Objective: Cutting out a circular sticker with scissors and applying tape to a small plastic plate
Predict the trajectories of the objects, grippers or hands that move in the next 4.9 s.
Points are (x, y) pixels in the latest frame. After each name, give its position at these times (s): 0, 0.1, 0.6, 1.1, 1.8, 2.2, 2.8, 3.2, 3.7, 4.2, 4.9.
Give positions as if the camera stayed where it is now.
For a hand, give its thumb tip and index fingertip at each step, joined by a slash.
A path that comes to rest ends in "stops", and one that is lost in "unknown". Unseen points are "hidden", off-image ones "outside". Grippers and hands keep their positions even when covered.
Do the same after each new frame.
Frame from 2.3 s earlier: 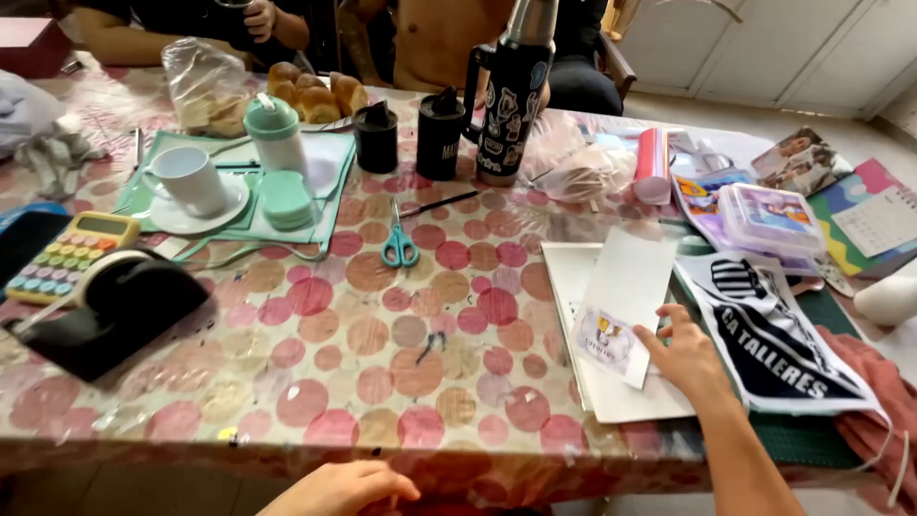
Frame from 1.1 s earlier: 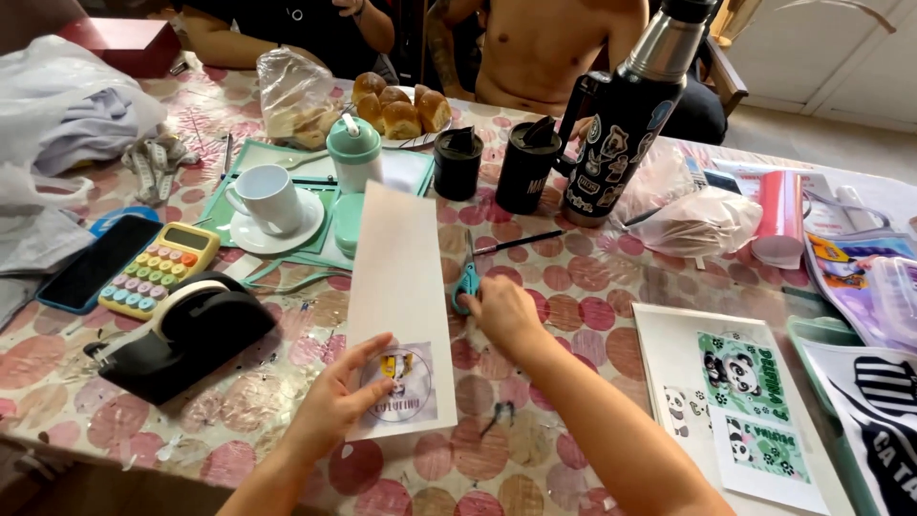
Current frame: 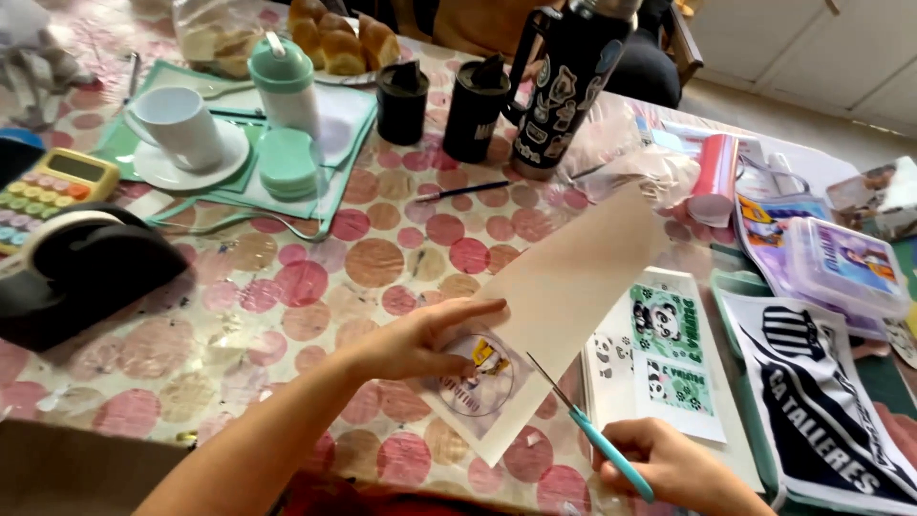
paper with round printed sticker design: (487, 367) (482, 374) (478, 388) (482, 405) (491, 448) (468, 439) (473, 427) (480, 399) (517, 303) (453, 243) (488, 279)
teal-handled scissors: (585, 423) (578, 427) (563, 433) (561, 442) (541, 438) (593, 454) (735, 280) (716, 252) (597, 303) (526, 341) (534, 345)
blank white paper offcut: hidden hidden hidden hidden hidden (540, 304) (644, 271) (676, 256) (670, 250) stops
left hand: (468, 369)/(502, 305) (462, 375)/(496, 311) (454, 387)/(488, 321) (465, 402)/(502, 338) (470, 405)/(511, 358) (461, 394)/(499, 329) (468, 387)/(496, 361) (466, 363)/(484, 355) (494, 315)/(517, 286) (444, 270)/(443, 235) (468, 294)/(469, 256)
right hand: (592, 474)/(606, 477) (588, 478)/(604, 482) (574, 486)/(598, 494) (564, 484)/(587, 495) (547, 475)/(571, 492) (609, 505)/(606, 492) (681, 286)/(719, 287) (680, 255)/(703, 265) (560, 331)/(582, 300) (520, 366)/(510, 374) (520, 378)/(525, 389)

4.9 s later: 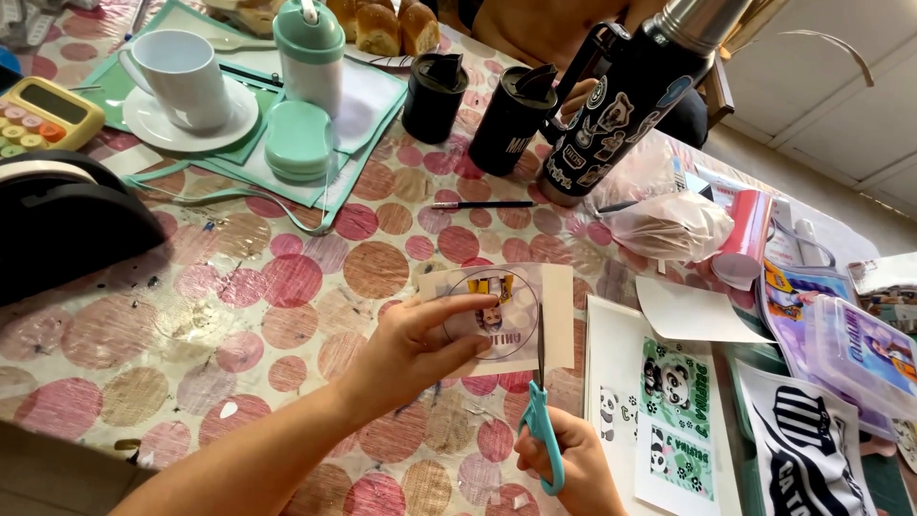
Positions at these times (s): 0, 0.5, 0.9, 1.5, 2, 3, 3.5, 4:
paper with round printed sticker design: (500, 317) (507, 333) (504, 329) (515, 349) (512, 350) (515, 358) (513, 361) (508, 365)
teal-handled scissors: (540, 401) (546, 406) (543, 404) (559, 410) stops
left hand: (485, 347)/(495, 303) (488, 360)/(502, 318) (479, 356)/(496, 315) (496, 376)/(511, 332) (496, 379)/(512, 336) (492, 388)/(514, 344) (487, 391)/(511, 350) (483, 394)/(511, 355)
right hand: (519, 437)/(521, 447) (520, 437)/(525, 448) (523, 442)/(520, 443) (538, 435)/(527, 442) (530, 436)/(529, 445) (533, 442)/(533, 451) (535, 447)/(535, 452) (534, 447)/(539, 456)

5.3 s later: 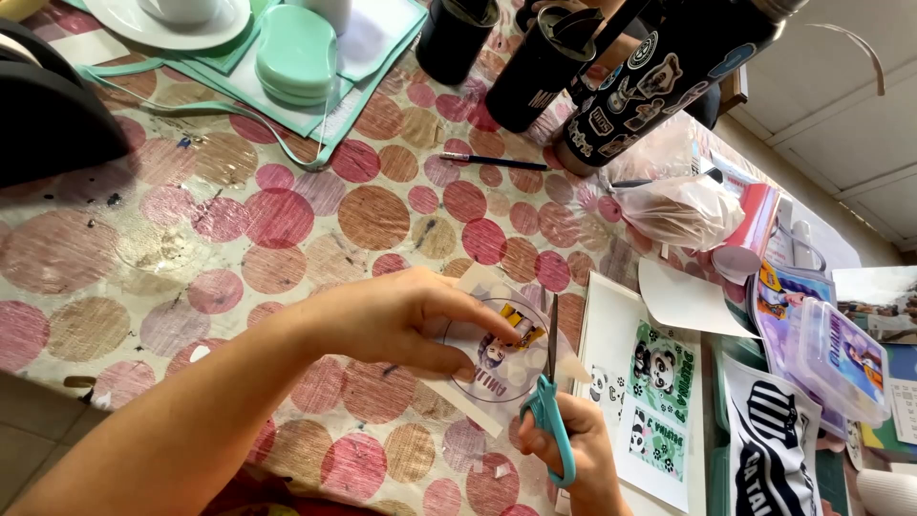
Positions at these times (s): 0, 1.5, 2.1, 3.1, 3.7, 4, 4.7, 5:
paper with round printed sticker design: (502, 348) (476, 364) (465, 370) hidden hidden (502, 276) (500, 292) (500, 294)
teal-handled scissors: (547, 393) (534, 401) (531, 404) hidden hidden hidden (548, 361) (548, 362)
left hand: (469, 372)/(512, 344) (448, 384)/(495, 363) (438, 389)/(488, 369) unknown
right hand: (526, 431)/(523, 434) (515, 447)/(524, 451) (516, 447)/(522, 448) unknown

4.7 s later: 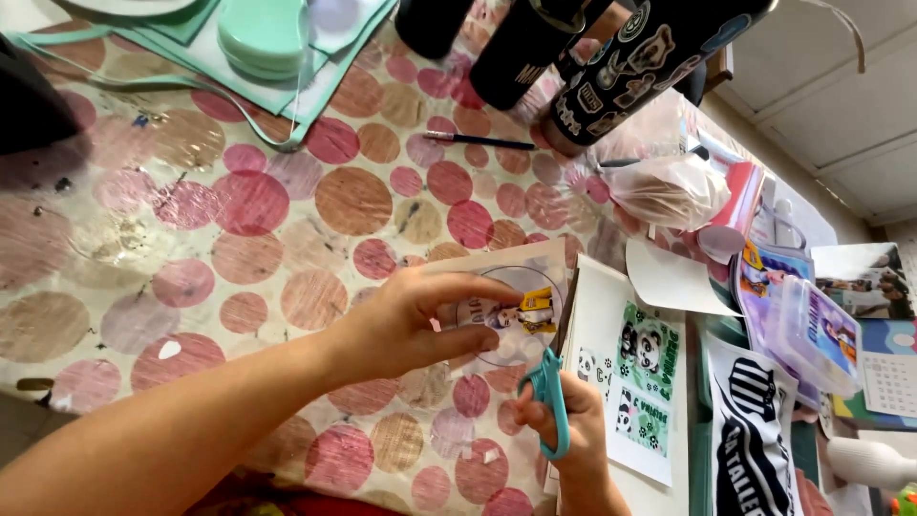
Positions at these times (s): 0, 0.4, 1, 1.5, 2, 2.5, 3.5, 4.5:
right hand: (527, 406)/(520, 405) (525, 407)/(517, 402) (524, 407)/(517, 404) (527, 408)/(518, 406) (526, 412)/(520, 412) (530, 385)/(526, 392) (532, 400)/(523, 396) (529, 404)/(522, 403)

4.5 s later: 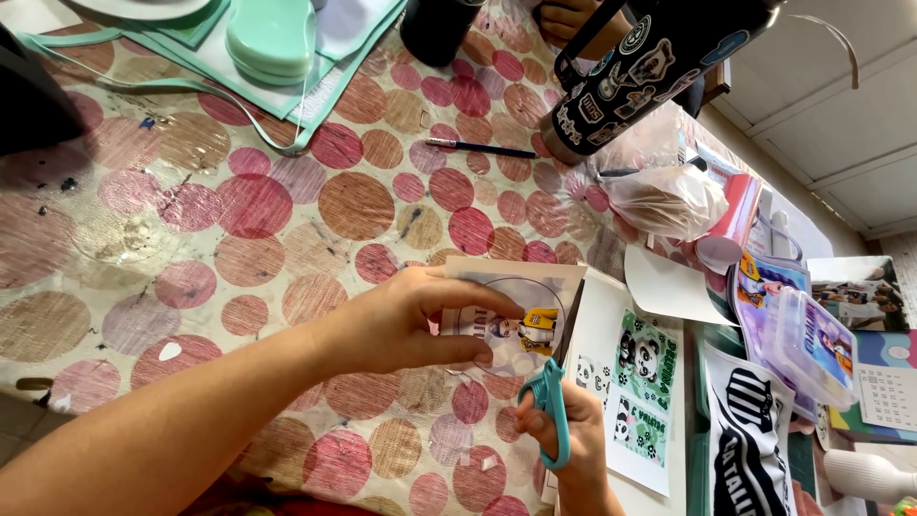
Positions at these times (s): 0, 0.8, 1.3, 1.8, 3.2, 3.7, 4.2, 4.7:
paper with round printed sticker design: (513, 321) (508, 327) (508, 330) (502, 334) (486, 343) (534, 304) stops
teal-handled scissors: (552, 377) (550, 381) (550, 382) (547, 386) (540, 393) (571, 366) (559, 367) (557, 369)
left hand: (490, 356)/(517, 316) (482, 359)/(516, 324) (478, 365)/(513, 328) (469, 367)/(510, 332) (447, 376)/(494, 349) (492, 366)/(530, 290) (497, 348)/(522, 309) (493, 350)/(523, 311)
right hand: (526, 412)/(518, 411) (524, 418)/(517, 416) (526, 420)/(520, 416) (523, 424)/(518, 420) (518, 433)/(514, 429) (545, 398)/(532, 402) (532, 401)/(525, 398) (531, 404)/(523, 403)

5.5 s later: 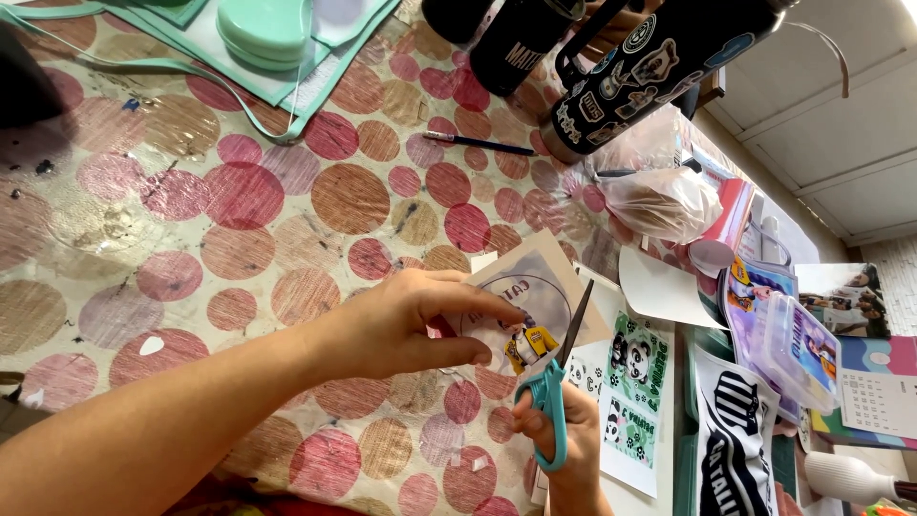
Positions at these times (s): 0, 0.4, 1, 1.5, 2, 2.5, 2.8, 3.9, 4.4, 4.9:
paper with round printed sticker design: (524, 307) (521, 307) (517, 313) (511, 314) (507, 322) (500, 327) (498, 329) (534, 303) (514, 310) (514, 314)
left hand: (488, 357)/(522, 321) (484, 357)/(519, 322) (477, 356)/(518, 324) (472, 356)/(515, 325) (465, 358)/(511, 332) (459, 361)/(504, 338) (455, 363)/(501, 340) (498, 360)/(533, 309) (497, 354)/(526, 316) (497, 360)/(527, 317)

